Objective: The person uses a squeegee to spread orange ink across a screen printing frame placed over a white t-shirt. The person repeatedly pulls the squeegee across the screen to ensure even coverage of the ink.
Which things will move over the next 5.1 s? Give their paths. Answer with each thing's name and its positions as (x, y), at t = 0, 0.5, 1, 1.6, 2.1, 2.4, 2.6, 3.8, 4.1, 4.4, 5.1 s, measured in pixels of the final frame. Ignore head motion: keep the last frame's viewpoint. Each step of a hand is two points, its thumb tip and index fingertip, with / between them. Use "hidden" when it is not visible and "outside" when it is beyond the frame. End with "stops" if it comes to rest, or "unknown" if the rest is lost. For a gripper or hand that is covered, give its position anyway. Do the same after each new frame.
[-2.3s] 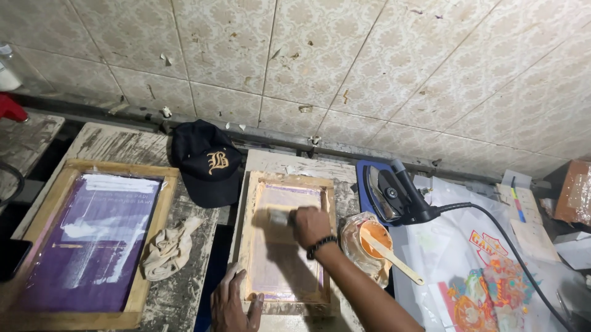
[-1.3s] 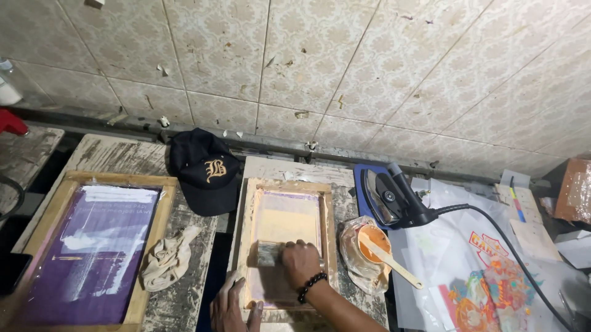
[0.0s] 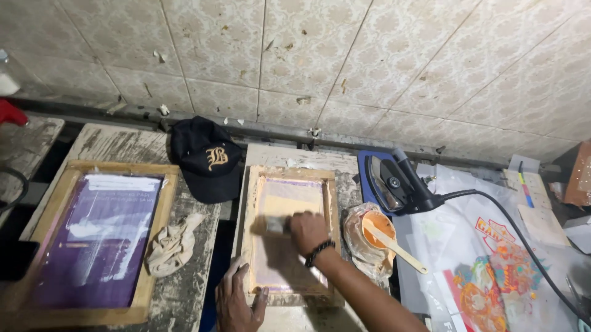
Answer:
grey-handled squeegee: (288, 225) (281, 236) (293, 226) (293, 203) (290, 216) (287, 241) (291, 192) (290, 223) (292, 205) (298, 203) (292, 208)
right hand: (291, 227)/(296, 230) (289, 230)/(292, 235) (296, 236)/(291, 227) (299, 204)/(300, 212) (297, 227)/(295, 218) (294, 239)/(302, 244) (299, 198)/(305, 202) (292, 230)/(286, 214) (297, 212)/(293, 189) (304, 200)/(298, 189) (290, 226)/(284, 203)

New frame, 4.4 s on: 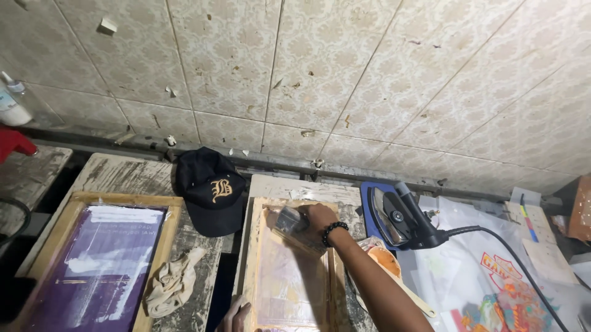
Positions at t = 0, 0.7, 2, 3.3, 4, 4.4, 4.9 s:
grey-handled squeegee: (298, 230) (293, 235) (292, 260) (297, 222) (292, 244) (297, 228) (290, 275)
right hand: (305, 228)/(299, 215) (290, 253)/(285, 230) (298, 265)/(291, 256) (301, 223)/(299, 223) (292, 252)/(288, 237) (303, 229)/(298, 229) (295, 270)/(292, 268)

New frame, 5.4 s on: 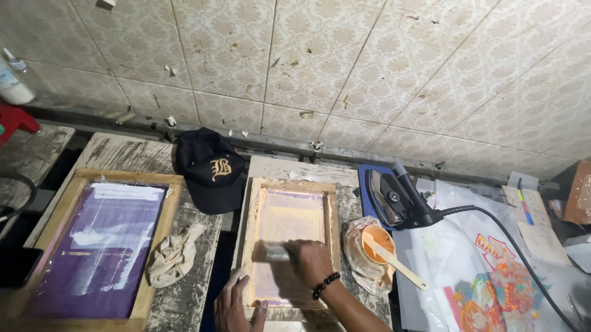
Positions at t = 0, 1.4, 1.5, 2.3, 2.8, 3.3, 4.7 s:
grey-handled squeegee: (289, 252) (289, 229) (293, 214) (293, 224) (280, 249) (281, 254) (282, 258)
wooden ink spatula: (394, 261) (394, 261) (394, 261) (394, 261) (394, 261) (388, 256) (350, 254)
left hand: (265, 300)/(249, 276) (264, 298)/(250, 277) (264, 298)/(250, 276) (288, 270)/(276, 252) (256, 247)/(250, 240) (259, 238)/(252, 226) (263, 234)/(259, 228)
right hand: (295, 245)/(285, 241) (294, 233)/(291, 221) (296, 222)/(291, 206) (306, 232)/(301, 217) (331, 283)/(341, 250) (407, 269)/(401, 263) (375, 271)/(368, 261)

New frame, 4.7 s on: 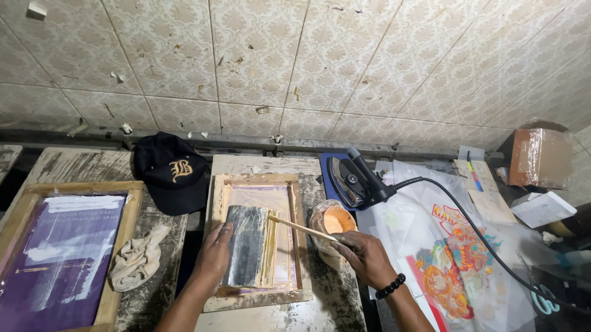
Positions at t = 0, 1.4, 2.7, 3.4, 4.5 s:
grey-handled squeegee: (249, 246) (222, 223) (247, 239) (252, 241) (247, 239)
wooden ink spatula: (311, 232) (297, 239) (325, 216) (318, 217) (311, 249)
left hand: (227, 225)/(225, 221) (196, 208)/(195, 208) (251, 251)/(241, 242) (253, 250)/(244, 251) (248, 244)/(239, 242)
right hand: (335, 245)/(329, 237) (313, 255)/(310, 262) (342, 234)/(343, 243) (341, 226)/(347, 237) (338, 259)/(345, 272)

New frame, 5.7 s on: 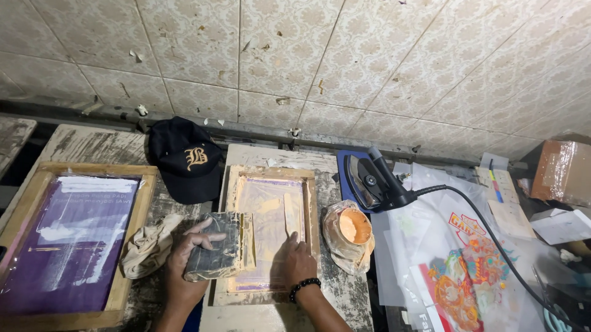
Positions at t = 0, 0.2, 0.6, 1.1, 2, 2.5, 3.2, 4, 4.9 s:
grey-handled squeegee: (222, 244) (222, 246) (224, 246) (227, 246) (265, 262) (271, 212) (269, 211) (278, 206) (270, 238)
wooden ink spatula: (292, 231) (290, 232) (289, 237) (340, 260) (367, 245) stops
left hand: (221, 257)/(209, 252) (218, 254)/(210, 252) (220, 253)/(212, 252) (225, 253)/(216, 251) (256, 254)/(242, 249) (252, 253)/(249, 254) (235, 287)/(227, 271) stops
right hand: (291, 257)/(293, 240) (293, 262)/(294, 237) (298, 275)/(294, 249) (362, 279)/(349, 267) (310, 296)/(313, 261) (285, 217)/(278, 215) (272, 205)/(272, 217) (284, 207)/(282, 209) (276, 247)/(271, 230)

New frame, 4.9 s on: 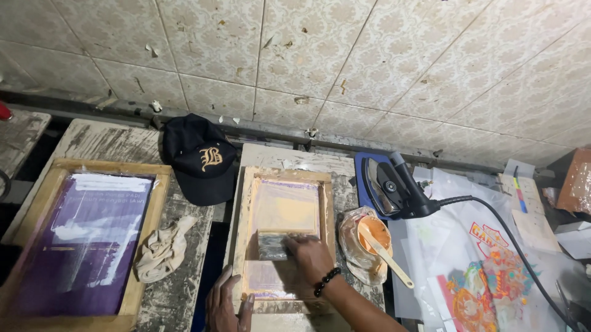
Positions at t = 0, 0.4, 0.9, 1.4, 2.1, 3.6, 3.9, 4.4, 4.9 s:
grey-handled squeegee: (284, 244) (284, 210) (286, 215) (290, 203) (285, 222) (286, 210) (283, 230) (285, 217) (286, 205)
right hand: (290, 254)/(285, 237) (291, 216)/(290, 217) (290, 238)/(287, 213) (295, 200)/(298, 208) (291, 243)/(286, 218) (295, 211)/(295, 222) (290, 226)/(289, 225) (289, 242)/(285, 215) (293, 204)/(295, 209)

